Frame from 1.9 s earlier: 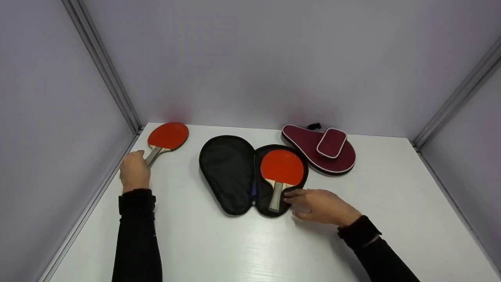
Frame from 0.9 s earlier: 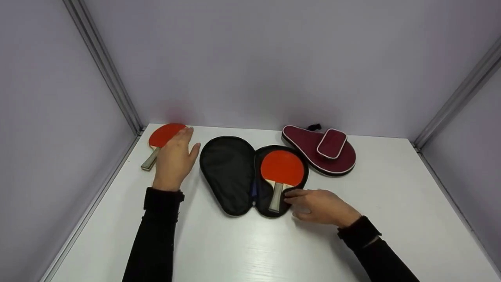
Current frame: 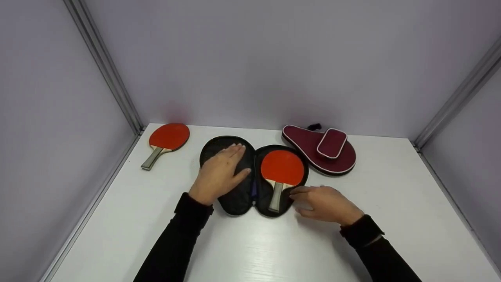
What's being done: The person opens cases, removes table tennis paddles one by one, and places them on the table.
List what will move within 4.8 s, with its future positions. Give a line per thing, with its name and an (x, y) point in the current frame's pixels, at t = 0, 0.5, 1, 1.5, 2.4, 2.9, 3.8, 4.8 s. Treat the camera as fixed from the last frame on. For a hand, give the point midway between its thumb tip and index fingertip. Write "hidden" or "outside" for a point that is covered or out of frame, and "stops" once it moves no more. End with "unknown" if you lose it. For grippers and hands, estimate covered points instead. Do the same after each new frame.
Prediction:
red table tennis paddle: (281, 174) (281, 174) (281, 174) (281, 174) (281, 169) (280, 164) (276, 158) (256, 142)
left hand: (248, 157) (266, 174) (277, 192) (280, 197) (280, 187) (276, 178) (258, 165) (237, 147)

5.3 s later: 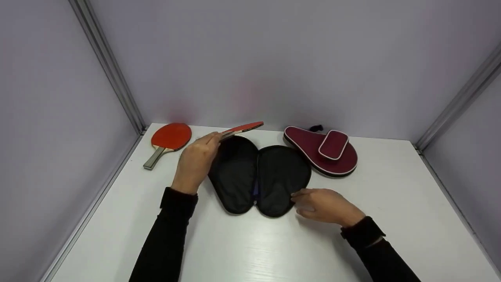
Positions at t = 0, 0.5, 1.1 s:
red table tennis paddle: (237, 130) (219, 130) (206, 135)
left hand: (221, 138) (205, 138) (193, 142)

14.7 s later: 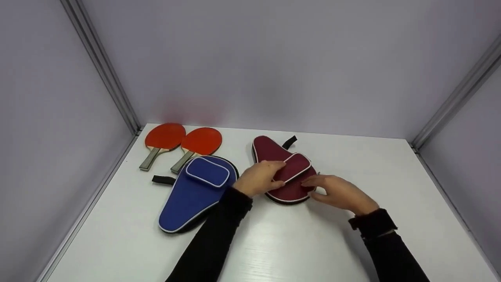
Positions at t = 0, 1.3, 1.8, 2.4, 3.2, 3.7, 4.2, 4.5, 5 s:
maroon paddle case: (286, 170) (289, 178) (287, 174) (286, 173) (287, 173) (296, 182) (300, 183) (300, 183) (300, 178)
left hand: (284, 172) (286, 180) (283, 176) (282, 175) (290, 176) (301, 185) (292, 187) (285, 186) (286, 180)
right hand: (306, 189) (326, 187) (324, 189) (320, 197) (323, 200) (338, 189) (341, 185) stops

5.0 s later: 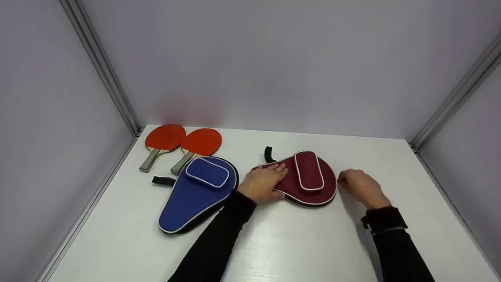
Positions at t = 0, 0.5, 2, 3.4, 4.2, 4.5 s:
maroon paddle case: (300, 179) (297, 168) (297, 163) (302, 186) (295, 176) (292, 172)
left hand: (286, 181) (287, 173) (289, 170) (307, 211) (305, 196) (303, 190)
right hand: (339, 183) (337, 184) (315, 188) (331, 185) (325, 185) (324, 186)

